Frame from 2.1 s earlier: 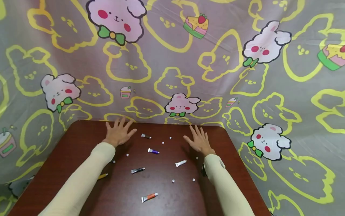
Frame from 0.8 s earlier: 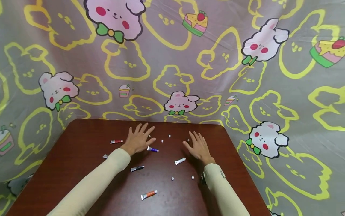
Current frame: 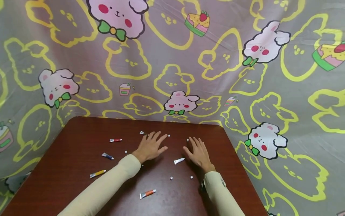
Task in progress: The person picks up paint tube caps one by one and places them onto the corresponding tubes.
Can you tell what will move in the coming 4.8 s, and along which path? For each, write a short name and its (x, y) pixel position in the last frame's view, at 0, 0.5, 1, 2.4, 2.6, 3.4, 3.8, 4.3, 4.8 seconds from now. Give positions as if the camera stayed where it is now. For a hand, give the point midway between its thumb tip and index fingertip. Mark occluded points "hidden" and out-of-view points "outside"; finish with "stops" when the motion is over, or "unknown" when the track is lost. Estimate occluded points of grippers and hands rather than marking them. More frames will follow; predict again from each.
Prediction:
left hand: (166, 142) (172, 145) (176, 149) (179, 161) (180, 161) (180, 160) (180, 159) (179, 159) (177, 161)
right hand: (187, 143) (189, 146) (190, 149) (194, 156) (194, 156) (195, 156) (194, 158) (193, 161) (191, 162)

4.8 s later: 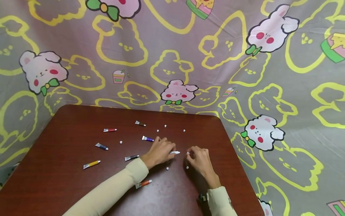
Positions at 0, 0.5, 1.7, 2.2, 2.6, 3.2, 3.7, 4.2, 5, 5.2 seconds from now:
small white cap: (188, 153) (184, 155) (181, 157) (179, 155) (178, 155) stops
right hand: (188, 155) (183, 156) (179, 158) (177, 157) stops

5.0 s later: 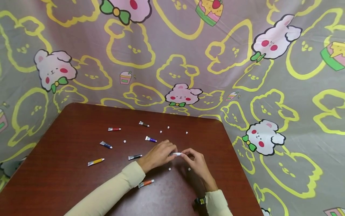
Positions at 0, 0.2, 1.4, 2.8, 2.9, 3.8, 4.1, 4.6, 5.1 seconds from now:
white paint tube: (176, 154) (176, 154) (178, 154) (174, 156) (173, 157) (170, 159) stops
small white cap: (181, 154) (180, 154) (182, 154) (177, 156) (177, 157) (173, 160) stops
left hand: (176, 155) (176, 155) (177, 156) (172, 157) (172, 157) (168, 160) (168, 160) (168, 158) (162, 150)
right hand: (181, 155) (181, 155) (182, 156) (182, 159) (183, 160) (185, 166) (186, 167) (188, 171) (189, 171)

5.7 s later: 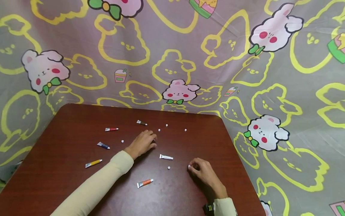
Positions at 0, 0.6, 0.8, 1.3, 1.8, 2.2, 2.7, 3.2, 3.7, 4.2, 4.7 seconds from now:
purple paint tube: hidden (151, 139) (151, 139) (151, 140) (152, 141) (153, 143) (155, 143) (157, 145) (156, 145) (157, 147) (158, 148)
small white cap: (189, 166) (189, 165) (189, 165) (188, 161) (184, 159) (181, 157) (178, 154) (175, 152) (172, 151) (170, 151) (169, 151)
right hand: (189, 168) (188, 167) (188, 167) (188, 163) (185, 162) (181, 159) (178, 156) (175, 154) (171, 153) (169, 153) (167, 153)

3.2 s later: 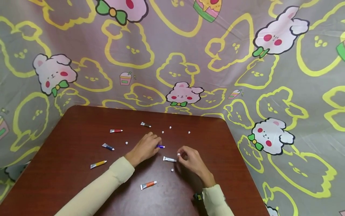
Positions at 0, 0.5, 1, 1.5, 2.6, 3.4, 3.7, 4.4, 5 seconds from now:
purple paint tube: (160, 146) (160, 147) (160, 149) (161, 150) (163, 153) (163, 151) stops
small white cap: (178, 154) (175, 153) (173, 153) (172, 153) (168, 153) (168, 151) stops
left hand: (159, 148) (160, 149) (159, 150) (160, 152) (162, 154) stops
right hand: (179, 156) (175, 155) (172, 155) (171, 155) (167, 154) (168, 152) stops

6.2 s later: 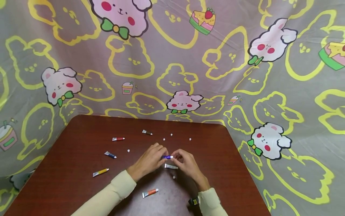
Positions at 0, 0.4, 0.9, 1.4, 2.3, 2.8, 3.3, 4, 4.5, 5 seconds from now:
purple paint tube: (167, 157) (168, 157) (167, 158) (167, 158) (164, 156) (162, 157) stops
small white cap: (172, 157) (172, 157) hidden hidden (169, 156) (166, 157) stops
left hand: (166, 159) (167, 159) (168, 159) (168, 159) (164, 158) (161, 159) (159, 159) (159, 160) (160, 160) (157, 160)
right hand: (172, 159) (172, 159) (172, 159) (172, 159) (175, 154) (177, 151) (179, 149) (181, 144) (183, 143) (185, 141)

